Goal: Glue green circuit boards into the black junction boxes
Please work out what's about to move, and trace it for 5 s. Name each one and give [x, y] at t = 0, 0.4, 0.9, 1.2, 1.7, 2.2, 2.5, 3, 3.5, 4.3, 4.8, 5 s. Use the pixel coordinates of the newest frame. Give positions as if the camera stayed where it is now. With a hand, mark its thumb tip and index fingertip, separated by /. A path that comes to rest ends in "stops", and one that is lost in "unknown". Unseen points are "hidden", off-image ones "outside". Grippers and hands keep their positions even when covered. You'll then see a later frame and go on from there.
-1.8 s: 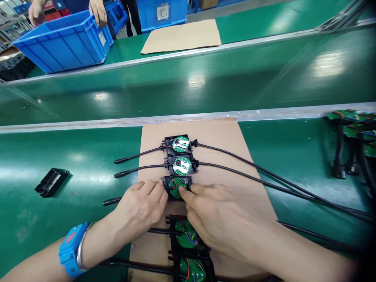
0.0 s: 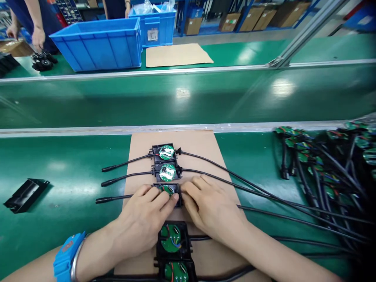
black junction box with green circuit board and cables: [169, 193] [167, 210] stops
black junction box with green circuit board and cables: [167, 172] [168, 173] [167, 175] [168, 177] [167, 176] [164, 176] [164, 178] [166, 180] stops
left hand: [156, 215]/[177, 198] [149, 189]/[162, 177] [151, 183]/[152, 188] [153, 181]/[153, 187] [153, 173]/[151, 179] [148, 178]/[152, 181] [151, 175]/[149, 188] [151, 179]/[146, 184] [146, 194]/[162, 180] [159, 196]/[170, 192] [159, 196]/[175, 183] [157, 194]/[176, 182]
right hand: [188, 194]/[187, 199] [192, 181]/[188, 183] [200, 181]/[197, 189] [194, 185]/[194, 192] [184, 177]/[176, 176] [177, 182]/[169, 182] [177, 186]/[168, 185] [178, 187]/[173, 189] [181, 191]/[169, 187] [185, 180]/[188, 189] [185, 181]/[186, 189] [185, 181]/[181, 183]

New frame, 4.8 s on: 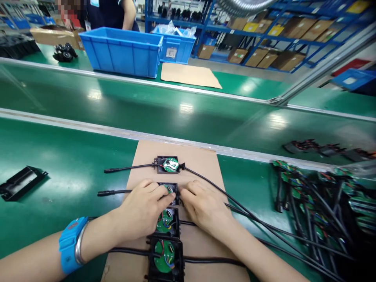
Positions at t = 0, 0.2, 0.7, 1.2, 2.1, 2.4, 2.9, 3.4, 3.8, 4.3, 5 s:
left hand: [158, 205]/[176, 195] [157, 203]/[177, 194] [156, 197]/[176, 187] [149, 160]/[150, 163] [154, 160]/[153, 164] [153, 165]/[153, 166] [150, 167]/[151, 167] [149, 176]/[161, 163] [164, 177]/[170, 177] [161, 176]/[166, 177] [159, 180]/[170, 175]
right hand: [186, 195]/[185, 203] [187, 195]/[182, 196] [190, 192]/[184, 193] [198, 171]/[194, 176] [176, 168]/[170, 171] [177, 170]/[167, 169] [176, 170]/[172, 175] [177, 173]/[168, 171] [189, 177]/[184, 174] [183, 174]/[182, 179] [182, 173]/[178, 178]

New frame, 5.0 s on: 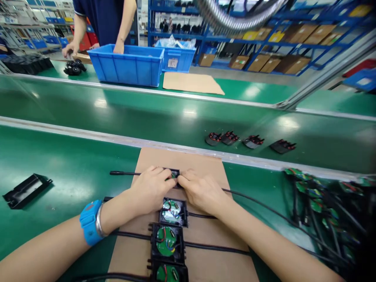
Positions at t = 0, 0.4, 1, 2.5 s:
left hand: [161, 188]/[172, 183] [162, 185]/[177, 178] [163, 186]/[176, 176] outside
right hand: [185, 181]/[181, 187] [187, 178]/[183, 180] [187, 178]/[184, 185] outside

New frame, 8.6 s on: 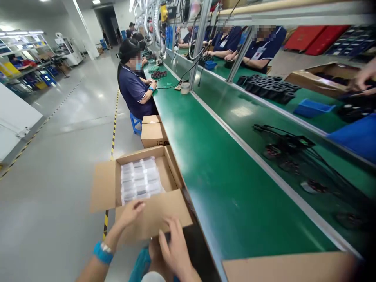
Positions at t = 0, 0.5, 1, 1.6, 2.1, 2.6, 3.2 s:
large cardboard carton with flaps: [144, 192] [143, 182] stops
long white foam wrapping sheet: [152, 176] [155, 177] [155, 175] [158, 164] [160, 166] [162, 190] [199, 197]
left hand: [146, 206]/[146, 207] [152, 163]/[149, 160] unknown
right hand: [165, 232]/[165, 221] [160, 183]/[164, 183] [159, 174]/[161, 177] [165, 167]/[165, 172] [168, 167]/[168, 173] [160, 179]/[162, 180] [199, 187]/[199, 184]

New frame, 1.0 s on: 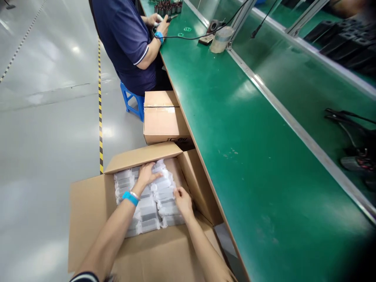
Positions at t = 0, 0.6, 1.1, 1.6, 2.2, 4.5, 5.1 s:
long white foam wrapping sheet: [166, 194] [180, 198] [187, 209] [179, 219] outside outside outside
right hand: [171, 190]/[173, 192] [192, 204]/[190, 208] [201, 211]/[199, 217] [173, 201]/[176, 200] outside [228, 252]/[228, 238] unknown

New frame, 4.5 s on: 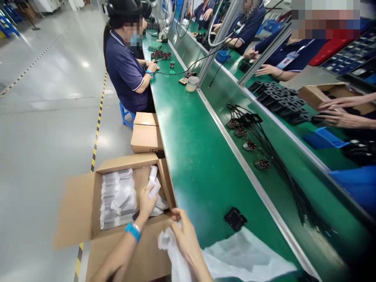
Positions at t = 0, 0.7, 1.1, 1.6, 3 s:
long white foam wrapping sheet: [173, 252] hidden hidden [209, 173] [247, 175]
small white foam-wrapped part: [153, 172] [153, 172] [153, 172] hidden [202, 177]
black plastic cover: hidden [218, 201] [206, 207] stops
left hand: [158, 192]/[155, 187] [227, 214]/[214, 191] [172, 179]/[167, 173] unknown

